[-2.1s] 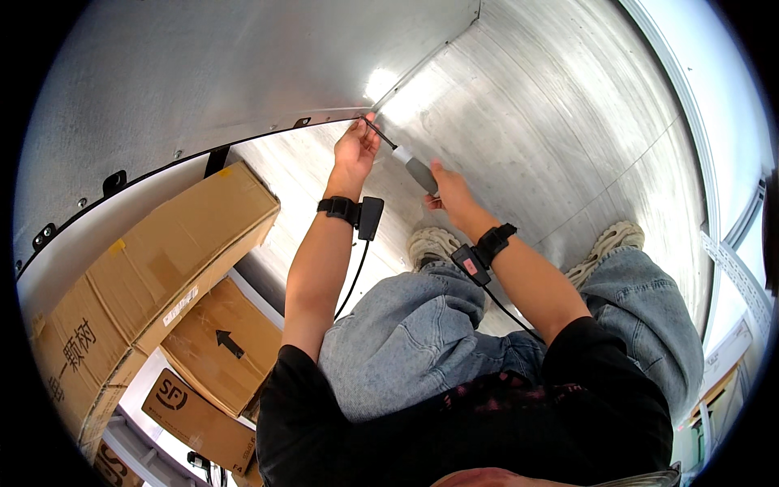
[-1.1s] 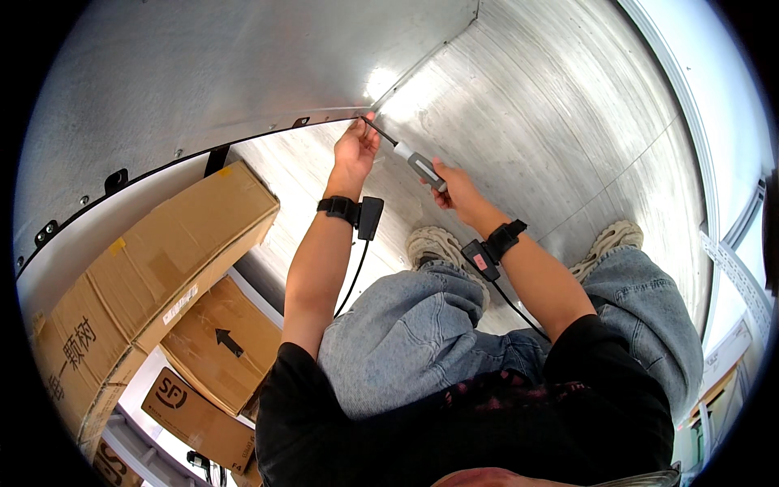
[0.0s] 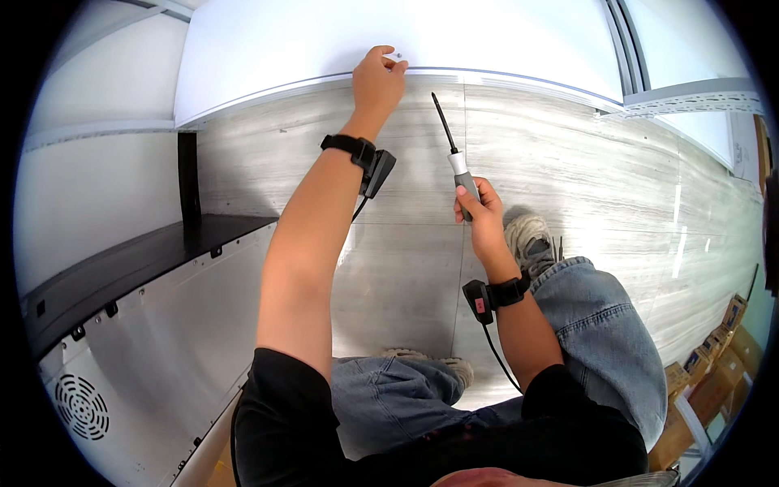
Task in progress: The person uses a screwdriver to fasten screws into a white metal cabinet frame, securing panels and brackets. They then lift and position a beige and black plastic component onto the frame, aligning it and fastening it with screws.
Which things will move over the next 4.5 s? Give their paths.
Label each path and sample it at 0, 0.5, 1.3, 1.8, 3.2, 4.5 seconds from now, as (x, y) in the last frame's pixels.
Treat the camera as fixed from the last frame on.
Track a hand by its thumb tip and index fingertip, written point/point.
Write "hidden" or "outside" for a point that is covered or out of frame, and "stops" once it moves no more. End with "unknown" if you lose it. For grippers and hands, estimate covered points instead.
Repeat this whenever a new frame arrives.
gray-handled screwdriver: (458, 162) (429, 172) (345, 282) (341, 299) (327, 298) (329, 295)
small metal screw: (398, 56) (384, 113) (289, 271) (303, 285) (287, 284) (287, 282)
left hand: (404, 64)/(392, 56) (366, 98)/(374, 102) (280, 269)/(289, 270) (297, 285)/(304, 283) (291, 283)/(293, 279) (290, 283)/(294, 278)
right hand: (458, 186)/(458, 187) (434, 199)/(437, 195) (366, 298)/(366, 283) (362, 310)/(362, 292) (345, 312)/(347, 297) (345, 296)/(353, 294)

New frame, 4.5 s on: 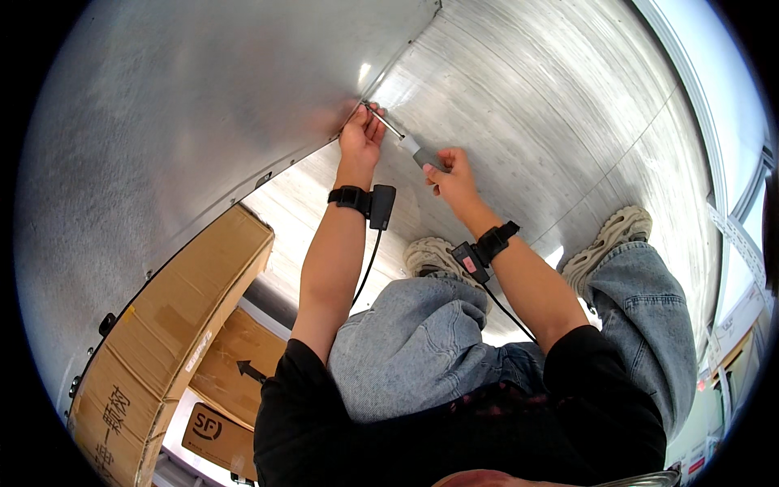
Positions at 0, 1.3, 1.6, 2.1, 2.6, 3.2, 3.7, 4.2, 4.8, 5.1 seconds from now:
gray-handled screwdriver: (409, 144) (410, 142) (410, 143) (409, 139) (410, 138) (406, 141) (409, 150) (433, 160) (485, 102) (523, 99)
left hand: (360, 107)/(369, 105) (359, 108)/(368, 106) (360, 107)/(368, 105) (360, 107)/(367, 106) (359, 108)/(367, 106) (358, 107)/(366, 107) (358, 109)/(367, 108) (394, 115)/(396, 117) (448, 76)/(446, 71) (457, 112)/(454, 95)
right hand: (431, 155)/(435, 159) (437, 157)/(446, 158) (435, 160)/(441, 164) (438, 154)/(440, 161) (434, 153)/(437, 163) (438, 154)/(434, 175) (440, 162)/(433, 175) (439, 182)/(444, 179) (478, 129)/(480, 128) (510, 141)/(511, 144)

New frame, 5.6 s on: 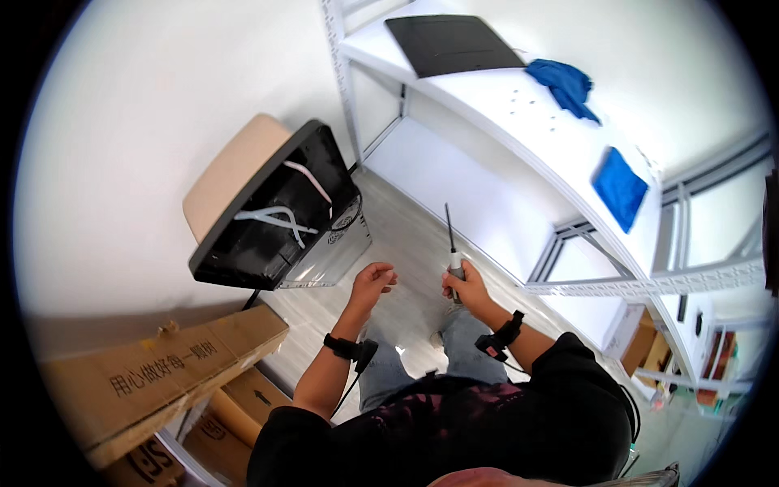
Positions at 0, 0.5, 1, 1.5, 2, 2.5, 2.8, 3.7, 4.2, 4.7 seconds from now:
gray-handled screwdriver: (455, 259) (532, 100) (515, 52) (522, 35) (479, 43) (386, 137) (372, 139) (370, 150) stops
black plastic cover panel: (450, 44) (450, 44) (447, 56) (443, 40) (373, 119) (320, 218) (311, 215) (307, 222) stops
left hand: (390, 273)/(393, 268) (406, 174)/(407, 172) (405, 82)/(394, 85) (413, 94)/(402, 87) (353, 235)/(338, 220) (267, 287)/(264, 291) (256, 284)/(253, 290) stops
right hand: (444, 275)/(449, 273) (517, 107)/(515, 111) (507, 54)/(504, 56) (511, 41)/(507, 34) (461, 55)/(450, 42) (368, 160)/(362, 142) (354, 159)/(349, 147) (351, 165)/(347, 154) stops

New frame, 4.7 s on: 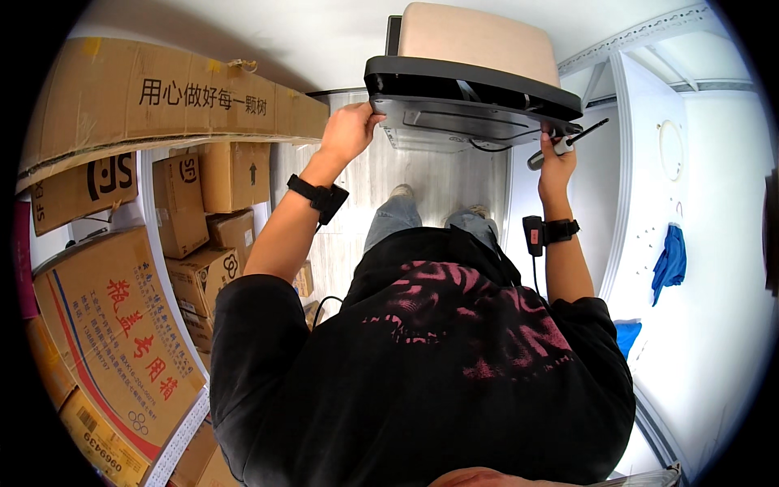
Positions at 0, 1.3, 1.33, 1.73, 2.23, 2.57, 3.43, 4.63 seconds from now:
black plastic cover panel: (469, 123) (465, 110) (466, 110) (465, 109) (454, 109) (456, 114) stops
left hand: (382, 116)/(372, 116) (411, 92)/(423, 52) (410, 92)/(423, 52) (405, 91)/(425, 51) (388, 95)/(360, 55) (374, 95)/(355, 81) (368, 96)/(359, 92) (364, 96)/(358, 92)

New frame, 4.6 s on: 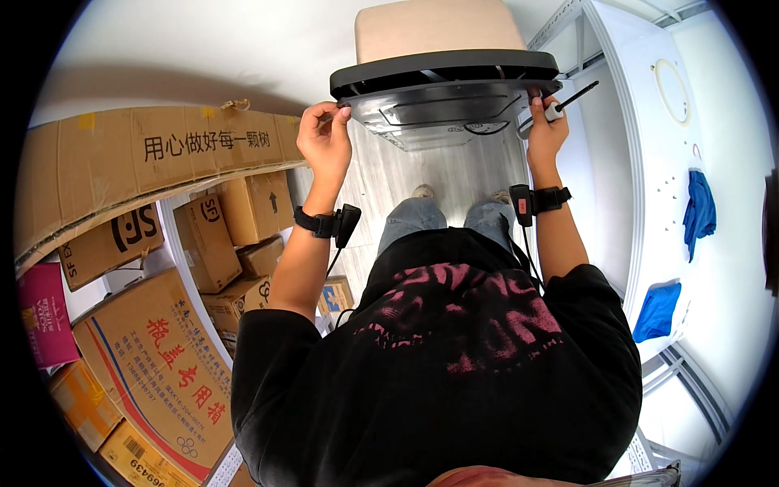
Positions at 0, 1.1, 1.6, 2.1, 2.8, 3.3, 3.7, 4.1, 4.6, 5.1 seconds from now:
gray-handled screwdriver: (554, 112) (545, 114) (541, 97) (537, 92) (657, 233) (660, 262) (661, 244) (633, 217) (546, 213) (489, 196)
black plastic cover panel: (444, 107) (454, 97) (454, 97) (458, 90) (444, 85) stops
small metal screw: hidden hidden hidden hidden (680, 192) (683, 197) (686, 200) (640, 154) (524, 137) (449, 130)
left hand: (344, 109)/(337, 107) (381, 89)/(377, 60) (380, 92)/(376, 61) (433, 83)/(434, 52) (652, 175)/(662, 169) (664, 194)/(666, 192) (679, 187)/(678, 187) (627, 141)/(631, 142) (515, 131)/(522, 134) (446, 122)/(451, 124)
right hand: (536, 100)/(541, 99) (526, 97)/(540, 95) (521, 90)/(534, 77) (519, 88)/(538, 78) (645, 238)/(656, 228) (653, 271)/(659, 260) (651, 263)/(663, 248) (632, 247)/(637, 227) (550, 249)/(554, 223) (500, 233)/(503, 205)

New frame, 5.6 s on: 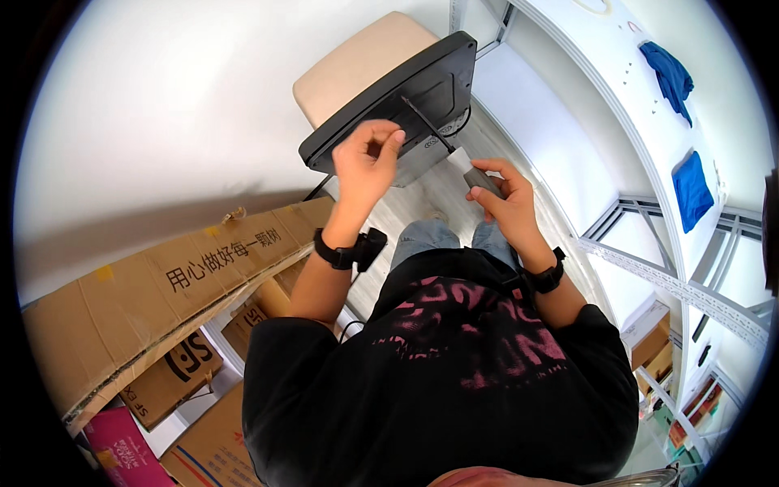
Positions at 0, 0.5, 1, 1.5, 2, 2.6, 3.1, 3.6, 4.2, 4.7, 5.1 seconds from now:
gray-handled screwdriver: (460, 159) (446, 156) (442, 151) (448, 145) (449, 144) (446, 146) (442, 151) (473, 152) (641, 174) (666, 165) (668, 157)
black plastic cover panel: (399, 110) (401, 110) (406, 110) (405, 111) (405, 109) (404, 110) (404, 110) (404, 110) (383, 106) stops
left hand: (400, 136)/(394, 131) (379, 108)/(378, 80) (384, 101)/(379, 83) (387, 100)/(376, 87) (387, 102)/(376, 86) (387, 102)/(376, 87) (387, 103)/(377, 89) (383, 101)/(372, 83) (620, 107)/(623, 100) (641, 101)/(642, 96) (644, 102)/(645, 100)
right hand: (474, 192)/(475, 164) (461, 190)/(461, 166) (461, 188)/(474, 150) (471, 176)/(498, 148) (480, 176)/(500, 155) (475, 178)/(492, 161) (462, 190)/(479, 166) (493, 193)/(497, 164) (641, 201)/(644, 187) (667, 186)/(668, 177) (669, 178)/(670, 169)

